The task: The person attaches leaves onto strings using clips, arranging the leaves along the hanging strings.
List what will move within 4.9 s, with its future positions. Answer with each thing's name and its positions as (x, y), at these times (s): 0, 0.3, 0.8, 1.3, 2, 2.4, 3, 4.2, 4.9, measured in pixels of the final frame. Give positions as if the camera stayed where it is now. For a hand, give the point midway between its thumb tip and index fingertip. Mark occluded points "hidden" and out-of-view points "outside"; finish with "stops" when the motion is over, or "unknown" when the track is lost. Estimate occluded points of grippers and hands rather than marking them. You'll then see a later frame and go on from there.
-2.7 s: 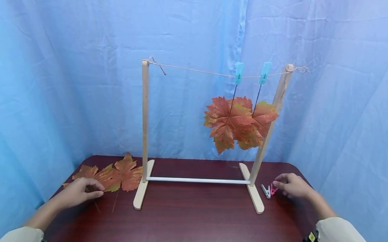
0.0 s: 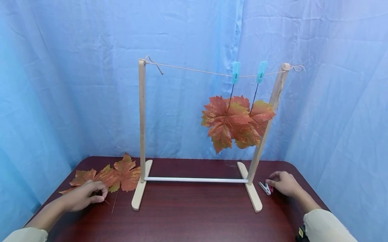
orange maple leaf: (90, 180) (90, 180) (91, 179) (88, 182) (84, 195) (88, 196) (110, 203) (155, 196) (175, 176)
red clothespin: (271, 188) (273, 189) (273, 186) (272, 183) (272, 178) (263, 183) (237, 191) (207, 167) (201, 136)
left hand: (109, 197) (109, 194) (117, 190) (117, 187) (117, 178) (119, 174) (132, 175) (170, 164) (186, 148)
right hand: (270, 179) (272, 180) (271, 181) (270, 183) (269, 177) (261, 183) (236, 191) (208, 167) (203, 133)

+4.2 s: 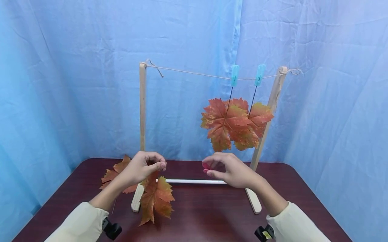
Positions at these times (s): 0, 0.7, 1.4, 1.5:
orange maple leaf: (155, 197) (174, 177) (183, 156) (183, 154)
red clothespin: (206, 168) (201, 137) (205, 107) (205, 102)
left hand: (170, 165) (186, 150) (194, 128) (194, 125)
right hand: (207, 168) (202, 134) (206, 105) (206, 101)

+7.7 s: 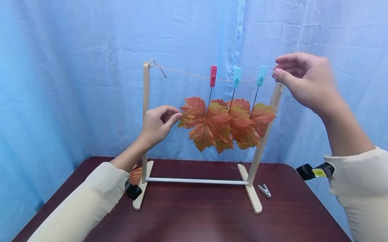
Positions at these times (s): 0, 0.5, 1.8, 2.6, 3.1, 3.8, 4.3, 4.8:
orange maple leaf: (135, 175) (135, 175) (135, 175) (120, 173) (92, 198) (91, 199) (88, 197) (94, 207)
left hand: (185, 115) (157, 140) (127, 200) (133, 197) (131, 197) (127, 199) (127, 197) (127, 191)
right hand: (277, 69) (300, 100) (269, 181) (261, 183) (262, 182) stops

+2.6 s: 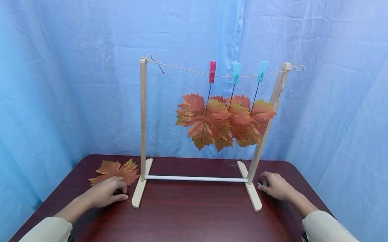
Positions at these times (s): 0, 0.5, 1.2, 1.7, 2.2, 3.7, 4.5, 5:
orange maple leaf: (115, 173) (85, 199) (84, 200) (81, 198) (87, 209) (140, 190) (163, 166) (170, 150)
white clothespin: (262, 184) (263, 183) (263, 182) (264, 182) (266, 183) (235, 177) (215, 158) (201, 132)
left hand: (131, 195) (129, 196) (126, 197) (125, 196) (126, 190) (160, 158) (175, 133) (181, 117)
right hand: (260, 181) (262, 180) (263, 181) (264, 181) (265, 181) (234, 175) (215, 154) (205, 128)

